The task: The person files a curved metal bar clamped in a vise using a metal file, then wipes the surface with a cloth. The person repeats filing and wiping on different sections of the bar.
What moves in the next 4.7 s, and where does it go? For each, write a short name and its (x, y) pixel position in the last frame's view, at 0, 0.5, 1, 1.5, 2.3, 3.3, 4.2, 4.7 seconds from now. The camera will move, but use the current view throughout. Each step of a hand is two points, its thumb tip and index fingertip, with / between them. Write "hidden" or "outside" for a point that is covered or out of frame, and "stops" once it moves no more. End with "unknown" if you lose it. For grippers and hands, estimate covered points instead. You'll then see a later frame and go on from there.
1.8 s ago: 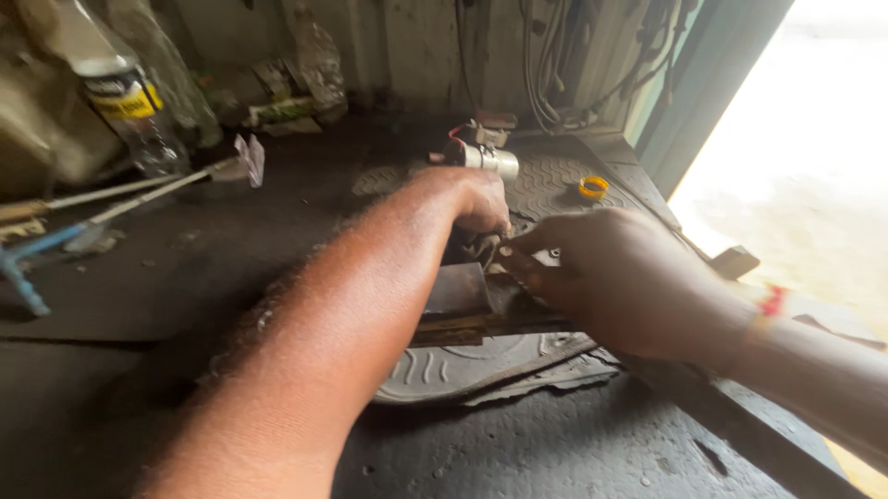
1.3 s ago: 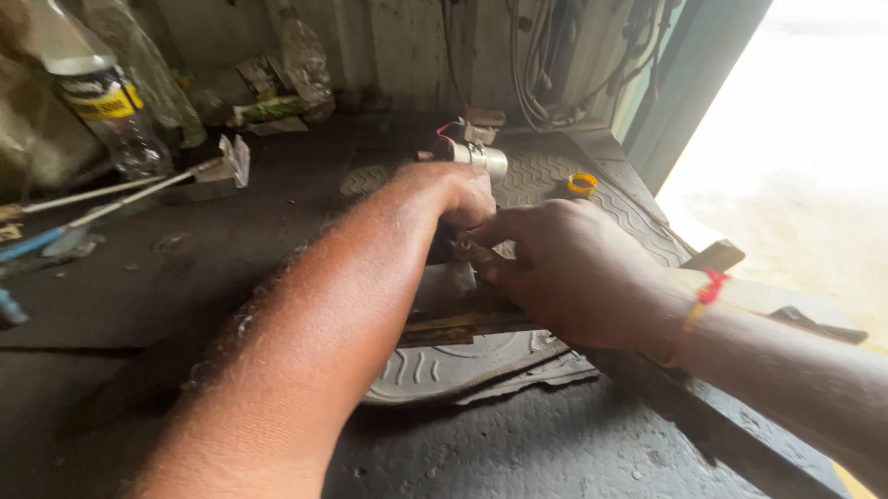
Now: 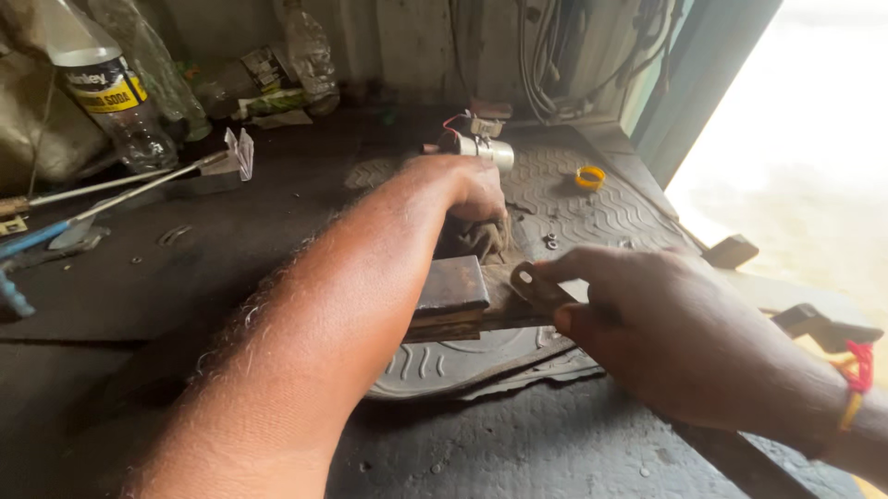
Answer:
flat steel hacksaw blade (file): (710, 444) (613, 446) (553, 464) (547, 438) (488, 398) (491, 387) (549, 358) (580, 380)
dirty brown cloth: (484, 237) (479, 234) (477, 232) (478, 229) (479, 235) (465, 238) (441, 240) (456, 233)
left hand: (486, 212)/(473, 201) (484, 211)/(471, 202) (484, 201)/(474, 196) (484, 204)/(478, 198) (494, 213)/(479, 205) (484, 221)/(470, 217) (451, 212)/(454, 208) (470, 205)/(454, 198)
right hand: (539, 303)/(526, 275) (509, 304)/(494, 281) (510, 338)/(495, 288) (489, 304)/(476, 271) (492, 422)/(542, 320) (475, 409)/(450, 393) (546, 375)/(525, 332) (585, 436)/(573, 326)

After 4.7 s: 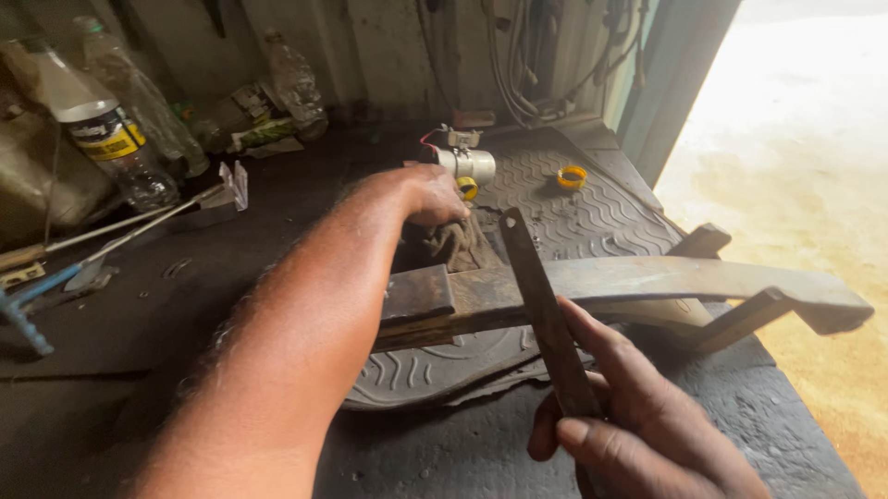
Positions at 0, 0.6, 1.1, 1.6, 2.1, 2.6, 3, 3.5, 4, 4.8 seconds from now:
flat steel hacksaw blade (file): (569, 377) outside outside outside outside outside outside outside outside outside
dirty brown cloth: (452, 241) (458, 240) (451, 242) (420, 263) (417, 266) (416, 259) (425, 262) (423, 261) (426, 257) (446, 262)
left hand: (463, 213)/(448, 207) (473, 216)/(451, 214) (468, 216)/(451, 215) (428, 235)/(412, 238) (430, 239)/(407, 248) (430, 235)/(413, 243) (436, 235)/(413, 243) (442, 238)/(419, 246) (442, 231)/(416, 240) (459, 235)/(440, 241)
right hand: (574, 432)/(561, 324) outside/(861, 280) outside outside outside outside outside (887, 275)/(876, 277) (882, 273)/(871, 273) (866, 244)/(861, 242)

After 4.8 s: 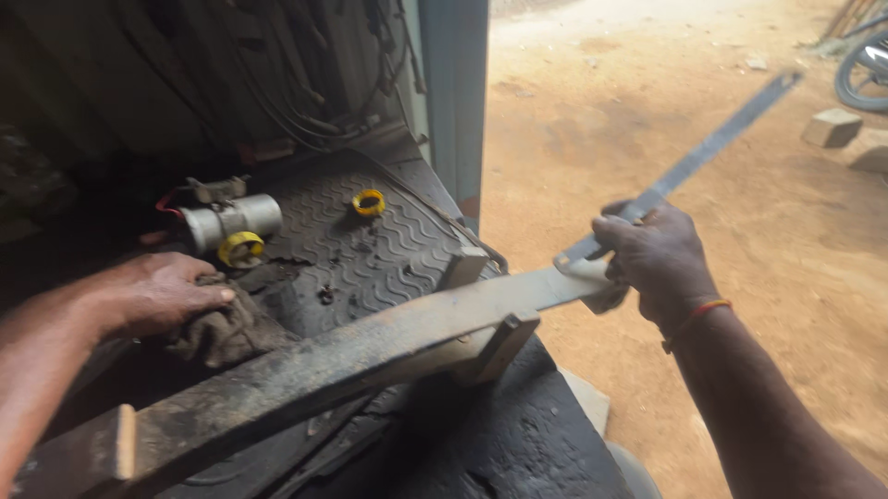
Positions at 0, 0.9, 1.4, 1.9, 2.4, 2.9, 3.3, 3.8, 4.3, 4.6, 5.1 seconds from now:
flat steel hacksaw blade (file): (679, 173) (673, 154) (616, 153) (605, 155) (570, 141) (691, 188) (730, 207) (736, 211) (754, 217) (660, 207) (660, 195)
dirty brown cloth: (229, 328) (341, 337) (331, 337) (336, 330) (329, 327) (332, 328) (332, 324) (331, 322) (334, 323) stops
left hand: (231, 295)/(220, 303) (346, 338)/(335, 325) (347, 330)/(317, 310) (345, 332)/(318, 306) (340, 331)/(313, 327) (350, 326)/(317, 317) stops
right hand: (597, 219)/(598, 215) (572, 236)/(575, 227) (533, 234)/(536, 224) (523, 231)/(527, 221) (497, 225)/(503, 213) (598, 239)/(597, 236) (626, 241)/(628, 238) (633, 244)/(633, 240) (637, 244)/(637, 244) (573, 263)/(573, 258) (567, 255)/(566, 250)

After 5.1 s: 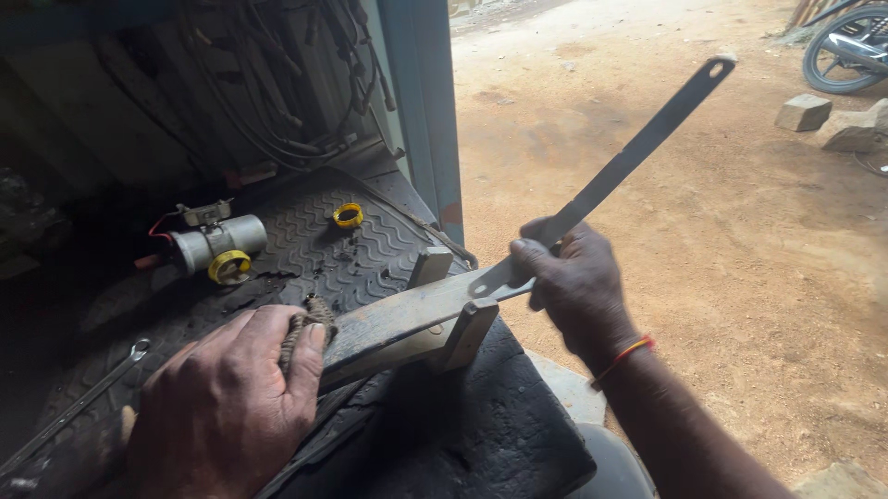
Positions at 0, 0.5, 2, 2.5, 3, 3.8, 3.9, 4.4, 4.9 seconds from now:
flat steel hacksaw blade (file): (606, 182) (562, 169) (561, 160) (574, 166) (548, 145) (589, 157) (543, 151) (564, 141) (542, 140)
dirty brown cloth: (308, 327) (303, 324) (291, 323) stops
left hand: (319, 323)/(293, 321) (313, 325)/(289, 326) (303, 322)/(277, 338) stops
right hand: (528, 245)/(528, 241) (485, 250)/(485, 246) (474, 243)/(473, 230) (482, 242)/(484, 232) (473, 231)/(478, 220) (499, 226)/(500, 221) (464, 242)/(468, 233) (485, 220)/(487, 212) (465, 220)/(472, 212)

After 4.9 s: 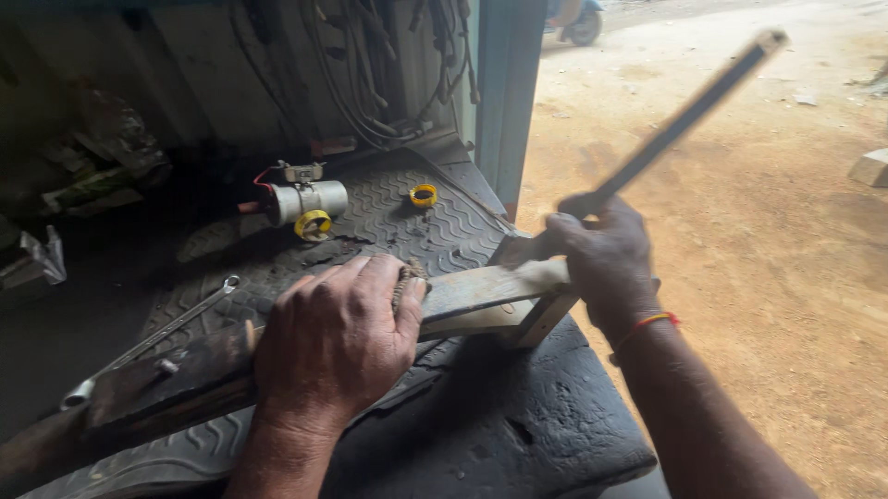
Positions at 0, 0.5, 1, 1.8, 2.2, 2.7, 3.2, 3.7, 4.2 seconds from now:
flat steel hacksaw blade (file): (645, 155) (604, 121) (607, 159) (749, 191) (711, 360) (750, 306) (700, 268) (699, 213) (691, 204)
right hand: (555, 219)/(559, 213) (530, 210)/(534, 202) (528, 228)/(527, 220) (657, 206)/(640, 201) (755, 307)/(727, 266) (739, 269)/(742, 246) (619, 277)/(584, 260) (560, 263)/(550, 261) (544, 262)/(536, 258)

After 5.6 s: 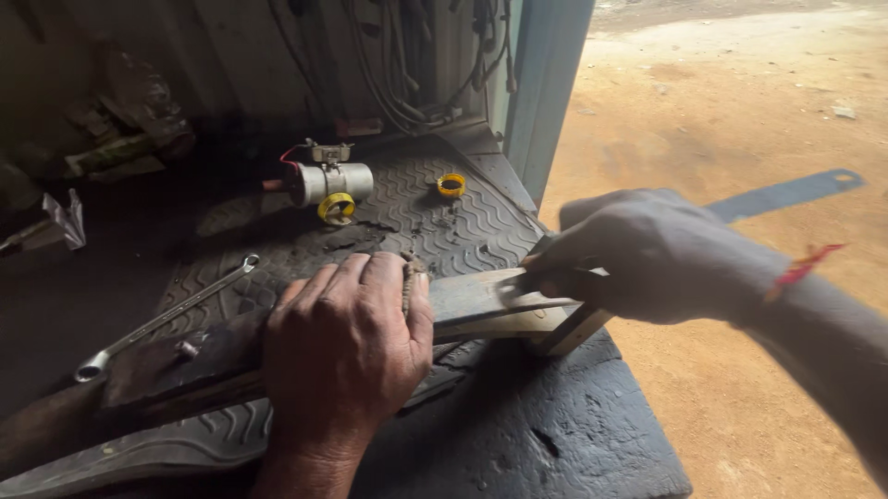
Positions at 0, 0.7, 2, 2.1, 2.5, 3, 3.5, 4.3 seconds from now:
flat steel hacksaw blade (file): (701, 219) (796, 216) (797, 229) (798, 236) (724, 245) (676, 248) (667, 245) (729, 238)
right hand: (548, 289)/(523, 282) (608, 274)/(608, 279) (593, 285)/(592, 288) (606, 282)/(610, 291) (561, 296)/(537, 289) (517, 305)/(502, 294) (505, 300)/(490, 289) (556, 273)/(545, 271)

